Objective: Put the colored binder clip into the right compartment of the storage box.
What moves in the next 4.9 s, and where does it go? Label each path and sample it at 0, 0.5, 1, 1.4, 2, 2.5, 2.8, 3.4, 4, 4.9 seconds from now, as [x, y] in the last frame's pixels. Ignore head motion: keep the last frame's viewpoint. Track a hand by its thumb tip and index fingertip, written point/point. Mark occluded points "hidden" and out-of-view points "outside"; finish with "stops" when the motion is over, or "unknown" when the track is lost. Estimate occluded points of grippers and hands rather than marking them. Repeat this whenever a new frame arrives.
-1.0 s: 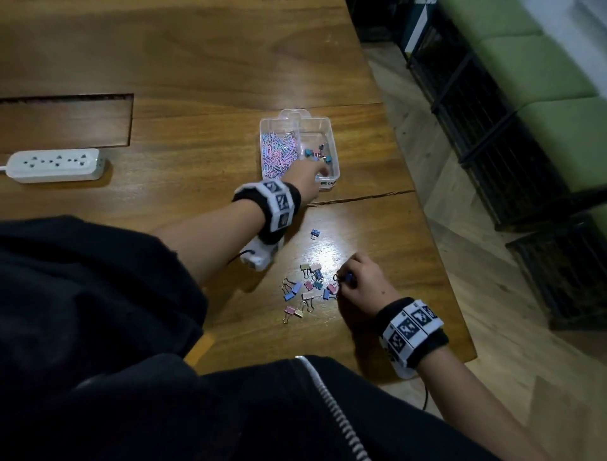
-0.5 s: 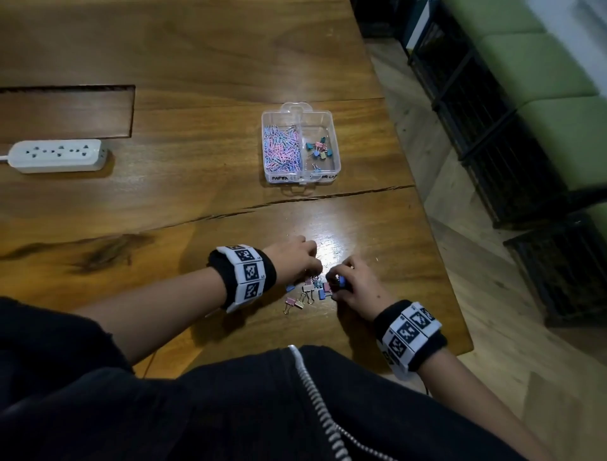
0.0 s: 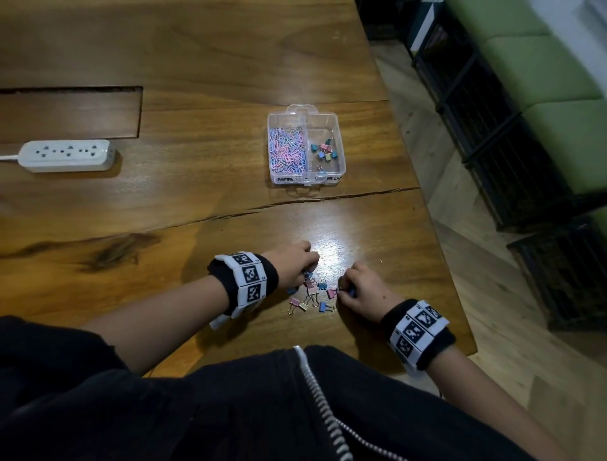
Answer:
pink binder clip: [295, 302] [295, 302] [295, 302] [295, 302] [295, 302] [295, 302] [295, 302] [286, 293] [277, 283] hidden
blue binder clip: [323, 307] [323, 307] [323, 307] [323, 307] [323, 307] [328, 305] [334, 302] [350, 295] hidden hidden
teal binder clip: [322, 286] [322, 286] [322, 286] [322, 286] [322, 286] [331, 284] [336, 283] [347, 280] hidden hidden
pale pink binder clip: [312, 291] [312, 291] [312, 291] [312, 291] [312, 291] [312, 291] [312, 291] [312, 291] [313, 321] hidden
left hand: [306, 273]/[311, 268] [324, 187]/[324, 176] [307, 278]/[325, 259] [305, 290]/[310, 284] [298, 261]/[298, 258] [316, 157]/[314, 146] [310, 265]/[321, 246] [301, 303]/[305, 300] [289, 262]/[288, 272] [295, 282]/[291, 284]
right hand: [337, 290]/[342, 286] [338, 292]/[329, 279] [335, 294]/[339, 286] [334, 264]/[331, 249] [335, 221]/[330, 208] [326, 306]/[315, 292] [326, 303]/[321, 293] [349, 265]/[340, 263] [311, 322]/[315, 305] [331, 197]/[331, 202]

